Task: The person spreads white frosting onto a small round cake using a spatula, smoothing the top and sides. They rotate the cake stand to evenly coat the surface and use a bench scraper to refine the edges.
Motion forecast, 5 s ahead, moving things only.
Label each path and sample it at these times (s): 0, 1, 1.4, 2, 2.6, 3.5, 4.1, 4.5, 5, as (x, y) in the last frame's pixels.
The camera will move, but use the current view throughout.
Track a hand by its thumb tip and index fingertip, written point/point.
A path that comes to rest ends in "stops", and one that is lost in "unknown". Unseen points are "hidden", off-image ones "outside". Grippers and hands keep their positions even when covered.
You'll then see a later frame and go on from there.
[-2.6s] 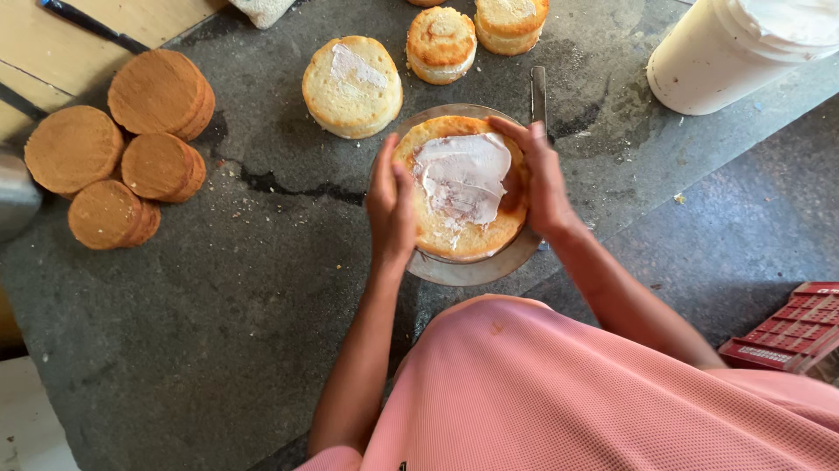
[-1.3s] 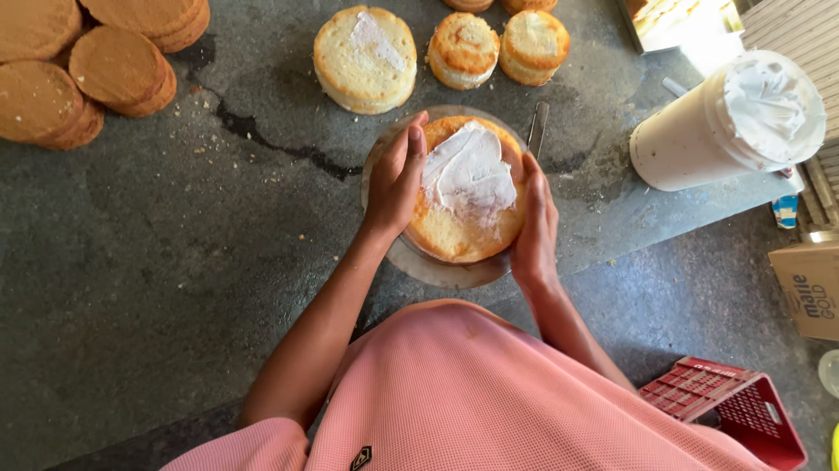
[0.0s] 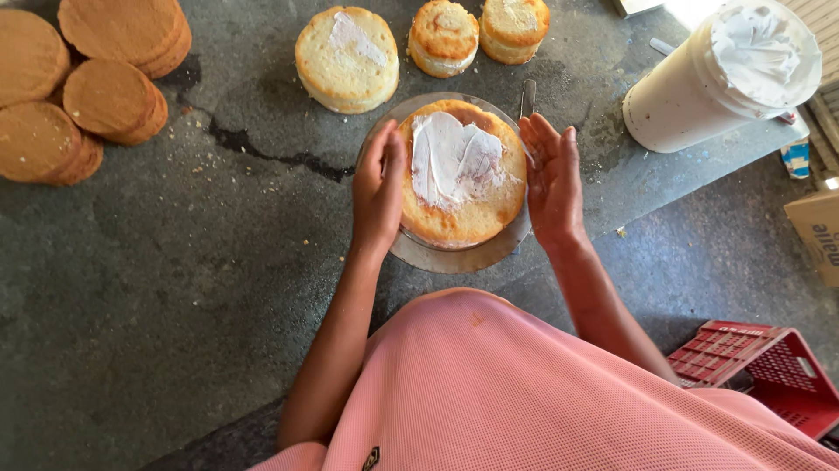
round layered sponge cake with white frosting: (458, 174) (448, 151) (488, 146) (477, 178) (414, 172) (404, 145) (635, 85) stops
round metal cake turntable: (455, 184) (447, 158) (481, 154) (468, 190) (400, 186) (398, 157) (607, 104) stops
long icing spatula with dark handle: (528, 107) (528, 107) (528, 107) (528, 107) (531, 129) (535, 156) outside outside (824, 155)
left hand: (396, 137)/(392, 120) (371, 148)/(360, 127) (383, 164)/(363, 138) (381, 183)/(359, 155) (398, 177)/(354, 143) (339, 162)/(353, 160) (351, 182)/(362, 172) (396, 145)/(394, 139) (409, 131)/(407, 127)
right hand: (567, 136)/(525, 117) (599, 131)/(594, 122) (598, 135)/(590, 118) (624, 125)/(617, 105) (545, 169)/(564, 155) (534, 183)/(540, 171) outside outside (832, 169)/(823, 155)

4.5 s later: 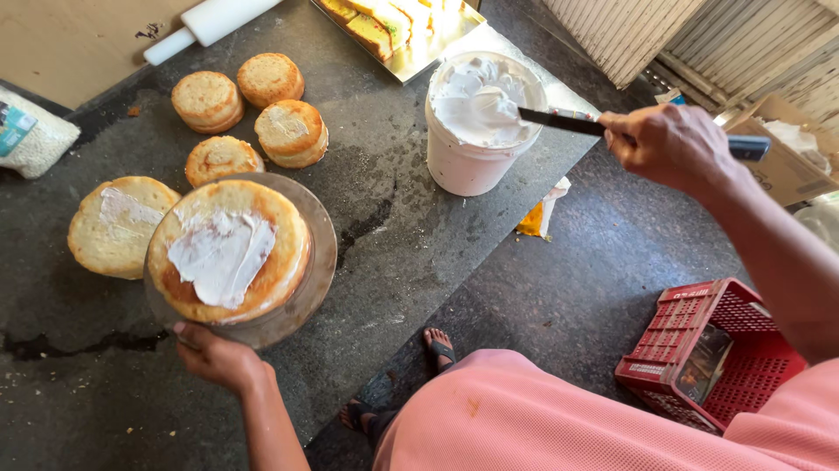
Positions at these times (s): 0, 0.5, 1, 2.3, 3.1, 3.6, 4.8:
long icing spatula with dark handle: (610, 128) (568, 181) (372, 227) (630, 180) (628, 274) (565, 237) (389, 229)
white plastic frosting bucket: (481, 124) (481, 124) (481, 124) (465, 202) stops
left hand: (174, 327)/(193, 310) (191, 305)/(206, 292) (184, 316)/(196, 302) (444, 236)/(431, 235) (424, 245)/(430, 247) (431, 256)/(428, 251) (333, 297)/(348, 296)
right hand: (615, 137)/(607, 124) (577, 193)/(573, 179) (408, 247)/(387, 227) (676, 197)/(619, 178) (631, 276)/(590, 246) (596, 247)/(551, 226) (407, 255)/(384, 229)

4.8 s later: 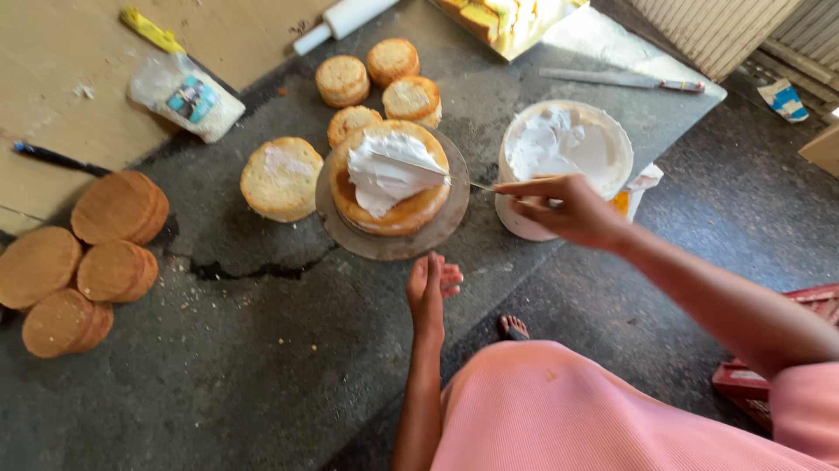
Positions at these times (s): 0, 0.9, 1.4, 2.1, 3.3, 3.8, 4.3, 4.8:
round layered sponge cake with white frosting: (389, 177) (389, 177) (389, 177) (389, 177) (356, 244) (352, 258) (355, 252) (351, 246)
round metal cake turntable: (392, 192) (392, 192) (392, 192) (392, 192) (361, 255) (358, 267) (362, 268) (361, 258)
long icing spatula with dark handle: (496, 188) (657, 122) (631, 184) (560, 211) (492, 259) (477, 244) (483, 248) (486, 254)
left hand: (431, 254)/(442, 258) (524, 198)/(501, 187) (526, 188)/(504, 176) (446, 265)/(437, 254) (339, 272)/(332, 267) (296, 290)/(311, 292) (287, 296)/(307, 301) (317, 308)/(329, 316)
right hand: (514, 211)/(493, 185) (695, 126)/(651, 115) (651, 189)/(633, 182) (530, 202)/(512, 185) (528, 285)/(513, 263) (516, 261)/(496, 247) (504, 257)/(492, 248) (509, 261)/(494, 248)

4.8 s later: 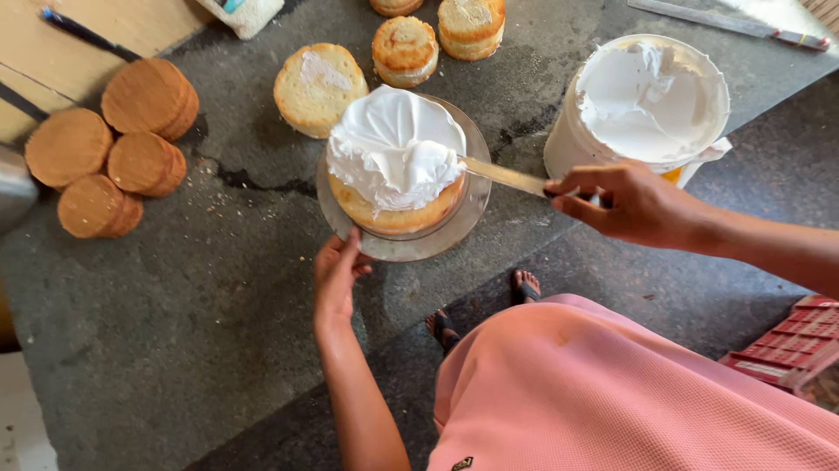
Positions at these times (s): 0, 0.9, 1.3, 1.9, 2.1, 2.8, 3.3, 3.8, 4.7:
long icing spatula with dark handle: (540, 187) (544, 150) (541, 154) (532, 195) (543, 126) (530, 163) (507, 223) (529, 155) (520, 185)
left hand: (351, 229)/(361, 239) (348, 244)/(350, 243) (384, 260)/(387, 262) (351, 239)/(356, 241) (387, 265)/(394, 267) (373, 251)/(376, 252) (393, 261)/(394, 260) (322, 226)/(337, 219) (340, 236)/(350, 233)
right hand: (565, 197)/(550, 181) (573, 175)/(547, 159) (573, 183)/(560, 170) (567, 210)/(553, 197) (561, 165)/(553, 144) (559, 193)/(546, 176) (530, 231)/(517, 208) (544, 195)/(538, 172) (544, 210)/(536, 188)

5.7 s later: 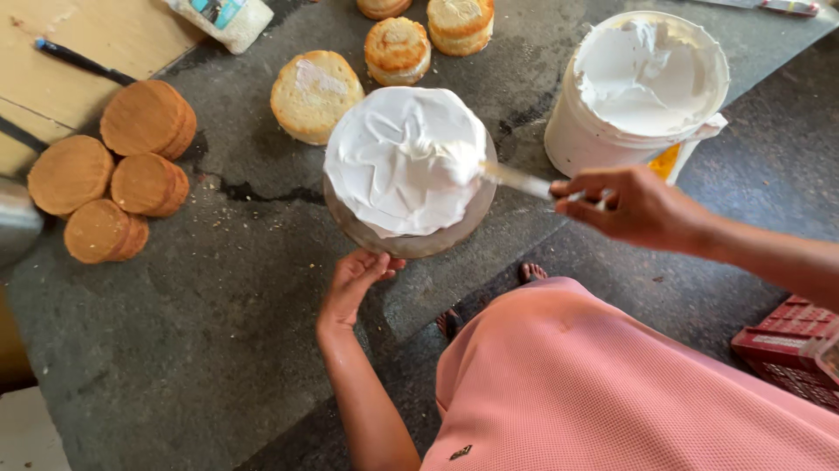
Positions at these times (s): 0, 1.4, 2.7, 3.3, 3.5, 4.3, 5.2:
long icing spatula with dark handle: (545, 190) (556, 192) (525, 160) (513, 205) (528, 152) (522, 207) (513, 210)
left hand: (380, 255)/(386, 254) (365, 237)/(380, 244) (393, 255)/(413, 259) (403, 246)/(416, 255) (337, 233)/(358, 229) (362, 250)/(374, 249) (391, 253)/(397, 252)
right hand: (566, 208)/(551, 190) (563, 196)/(543, 177) (562, 187)/(541, 160) (542, 215)/(524, 189) (544, 195)/(531, 171) (547, 216)/(528, 192) (541, 224)/(522, 198)

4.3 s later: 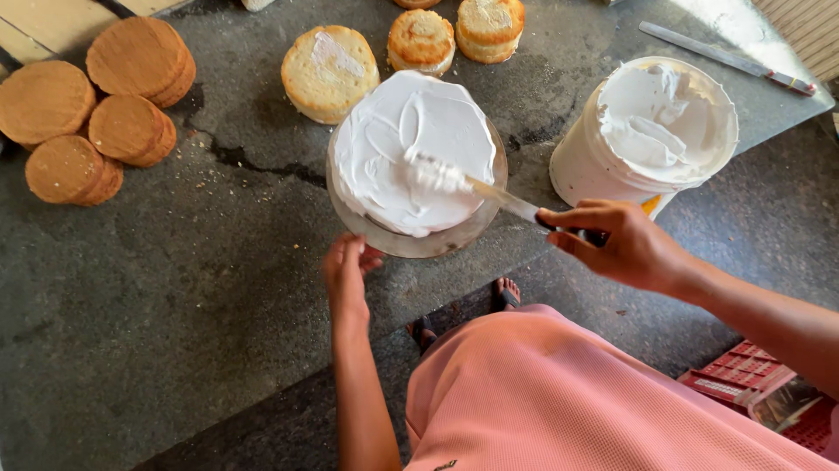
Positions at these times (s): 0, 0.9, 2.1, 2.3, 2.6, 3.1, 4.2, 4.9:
round layered sponge cake with white frosting: (414, 154) (422, 156) (423, 157) (431, 153) (413, 151) (413, 151) (442, 150) (455, 146)
round metal cake turntable: (417, 173) (422, 174) (421, 167) (430, 172) (420, 169) (420, 169) (440, 165) (452, 160)
long icing spatula with dark handle: (535, 216) (526, 218) (504, 226) (547, 228) outside outside (458, 180) outside
left hand: (361, 233)/(373, 235) (390, 241)/(395, 240) (386, 236)/(397, 244) (429, 231)/(427, 252) (477, 212)/(464, 203) (476, 223)/(485, 219) (432, 241)/(448, 239) (422, 237)/(434, 234)
right hand: (558, 229)/(543, 202) (551, 236)/(537, 206) (520, 257)/(510, 229) (572, 257)/(558, 225) outside outside/(832, 129) (506, 186)/(451, 188) (633, 4)/outside

